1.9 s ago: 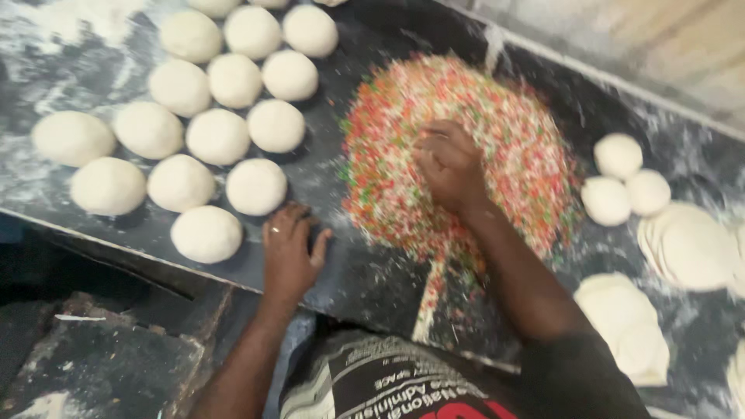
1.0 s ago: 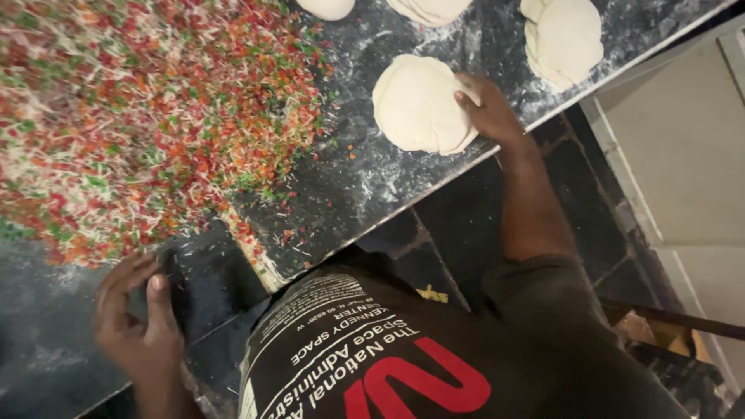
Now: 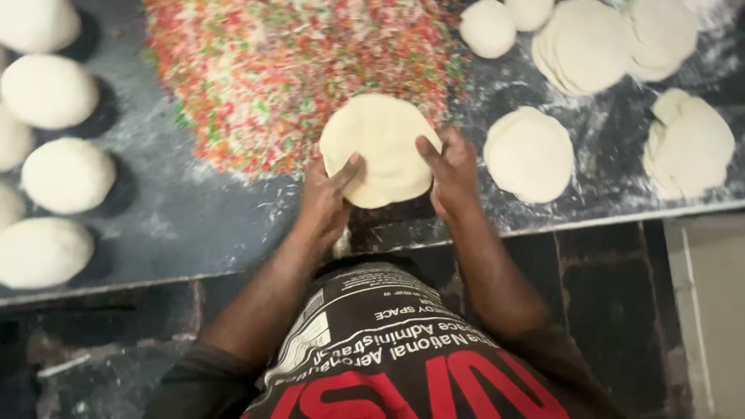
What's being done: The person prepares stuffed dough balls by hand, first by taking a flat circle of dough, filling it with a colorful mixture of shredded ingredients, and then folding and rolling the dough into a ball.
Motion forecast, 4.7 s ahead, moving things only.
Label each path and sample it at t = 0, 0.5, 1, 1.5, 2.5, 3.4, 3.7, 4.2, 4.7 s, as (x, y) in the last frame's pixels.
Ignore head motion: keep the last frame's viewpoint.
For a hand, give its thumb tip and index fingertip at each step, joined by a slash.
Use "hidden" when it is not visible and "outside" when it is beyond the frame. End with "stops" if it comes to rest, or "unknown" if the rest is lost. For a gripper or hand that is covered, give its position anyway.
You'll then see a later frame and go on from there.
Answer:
round white dough wrapper: (380, 151) (300, 188) (162, 263) (221, 249) (322, 149) (344, 159) (341, 146) (372, 155) (391, 165)
left hand: (365, 158)/(367, 144) (265, 192)/(297, 161) (148, 261)/(187, 223) (154, 262)/(199, 221) (274, 126)/(318, 104) (319, 137)/(340, 129) (329, 137)/(336, 133) (339, 134)/(364, 143) (368, 138)/(382, 139)
right hand: (420, 138)/(429, 140) (352, 149)/(354, 143) (228, 202)/(207, 166) (329, 130)/(324, 81) (309, 138)/(313, 103) (358, 183)/(353, 126) (349, 165)/(356, 121) (369, 154)/(379, 124) (384, 156)/(385, 129)

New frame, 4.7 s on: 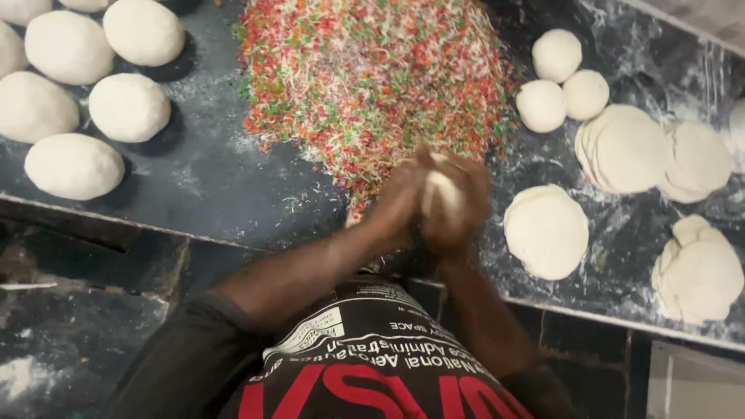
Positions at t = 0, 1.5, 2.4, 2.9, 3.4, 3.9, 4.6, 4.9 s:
round white dough wrapper: (440, 190) (294, 197) (245, 176) (228, 149) outside hidden hidden hidden
round white dough wrapper: (547, 232) (547, 232) (547, 232) (547, 232) (547, 232) (547, 232) (579, 229) (568, 230)
left hand: (426, 160)/(433, 165) (292, 162)/(295, 154) (247, 148)/(237, 147) (205, 127)/(200, 99) outside (237, 170)/(235, 168) (355, 234)/(358, 227) (357, 242)/(359, 233)
right hand: (445, 178)/(452, 156) (284, 177)/(271, 161) (296, 149)/(287, 140) (362, 156)/(320, 173) (441, 191)/(433, 186) (585, 228)/(601, 235) (571, 226)/(583, 220) (580, 231)/(591, 228)

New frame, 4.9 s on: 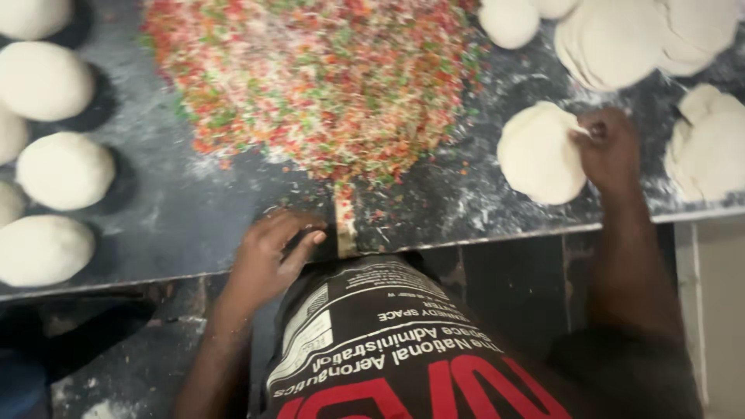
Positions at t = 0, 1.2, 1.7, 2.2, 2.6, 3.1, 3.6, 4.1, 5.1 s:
round white dough wrapper: (544, 152) (207, 229) (301, 179) (315, 150) (329, 151) (326, 167) (341, 197) (335, 210) (253, 247)
left hand: (318, 236)/(318, 225) (140, 244)/(191, 200) (229, 157)/(290, 128) (275, 114)/(322, 91) (283, 111)/(338, 87) (311, 121)/(321, 116) (321, 134)/(354, 131) (367, 132)/(393, 136) (331, 153)/(345, 130)
right hand: (572, 136)/(583, 129) (355, 97)/(349, 38) (353, 126)/(359, 103) (319, 144)/(314, 97) (361, 163)/(373, 121) (339, 149)/(341, 116) (345, 154)/(335, 133) (377, 140)/(368, 115) (334, 169)/(313, 148)

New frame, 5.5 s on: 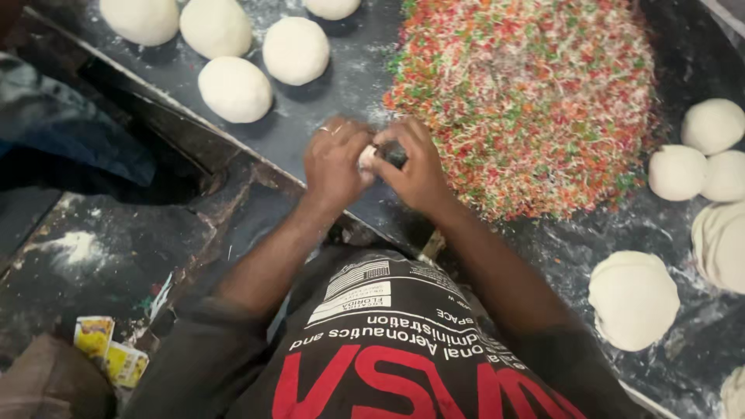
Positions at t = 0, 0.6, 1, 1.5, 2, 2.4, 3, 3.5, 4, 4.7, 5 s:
round white dough wrapper: (365, 159) (358, 157) (406, 167) outside hidden hidden hidden hidden hidden hidden hidden
round white dough wrapper: (633, 300) (633, 300) (633, 300) (633, 300) (633, 300) (657, 294) (708, 297) (303, 108) (296, 151) (387, 156) (438, 159)
left hand: (376, 157)/(373, 141) (365, 149)/(361, 133) (404, 157)/(397, 134) outside (279, 77)/(284, 78) (373, 146)/(370, 151) (413, 190)/(416, 189) (275, 102)/(339, 87) (249, 124)/(326, 118) (350, 107)/(417, 114) (388, 112)/(444, 122)
right hand: (372, 164)/(382, 145) (383, 179)/(356, 159) (453, 138)/(388, 141) (544, 200)/(515, 196) (646, 325)/(651, 333) (621, 305)/(636, 310) (674, 297)/(681, 300) (403, 237)/(402, 213) (600, 141)/(600, 138) (505, 147)/(551, 113) (515, 156)/(539, 133)

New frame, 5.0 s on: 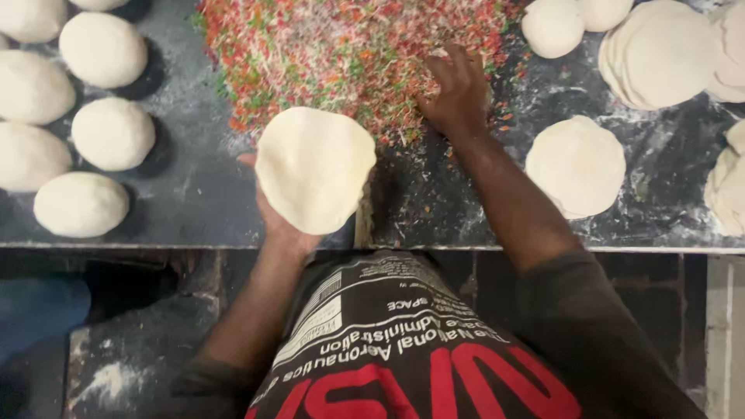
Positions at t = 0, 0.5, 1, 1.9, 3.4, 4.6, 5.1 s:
round white dough wrapper: (315, 170) (344, 169) (336, 131) (394, 168) (341, 208) (219, 208) (228, 209)
left hand: (242, 155)/(310, 126) (290, 137)/(348, 119) (275, 118)/(338, 90) (353, 119)/(364, 111) (398, 145)/(413, 141) (254, 177)/(239, 173) (246, 162)/(231, 152)
right hand: (421, 101)/(429, 67) (386, 103)/(387, 84) (383, 159)/(402, 95) (393, 157)/(398, 130) (379, 191)/(378, 141) (289, 211)/(251, 191) (312, 131)/(281, 147)

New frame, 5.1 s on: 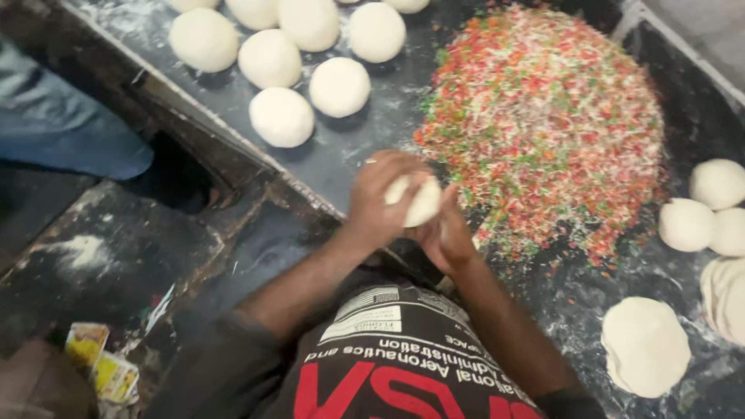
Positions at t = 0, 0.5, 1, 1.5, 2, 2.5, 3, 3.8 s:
round white dough wrapper: (414, 199) (337, 71) hidden hidden hidden hidden hidden hidden
round white dough wrapper: (646, 346) (646, 346) (646, 346) (626, 350) (624, 351) (473, 214) (356, 216) (481, 223)
left hand: (424, 174)/(423, 161) (318, 45)/(319, 37) outside (419, 231)/(416, 226) (446, 253)/(447, 252) (419, 182)/(461, 183) (300, 188)/(359, 182) (430, 166)/(479, 184)
right hand: (455, 180)/(418, 174) (495, 220)/(467, 215) (528, 260)/(517, 256) (631, 363)/(648, 371) (648, 366)/(690, 369) (590, 210)/(596, 203) (505, 198)/(546, 170) (520, 209)/(540, 188)

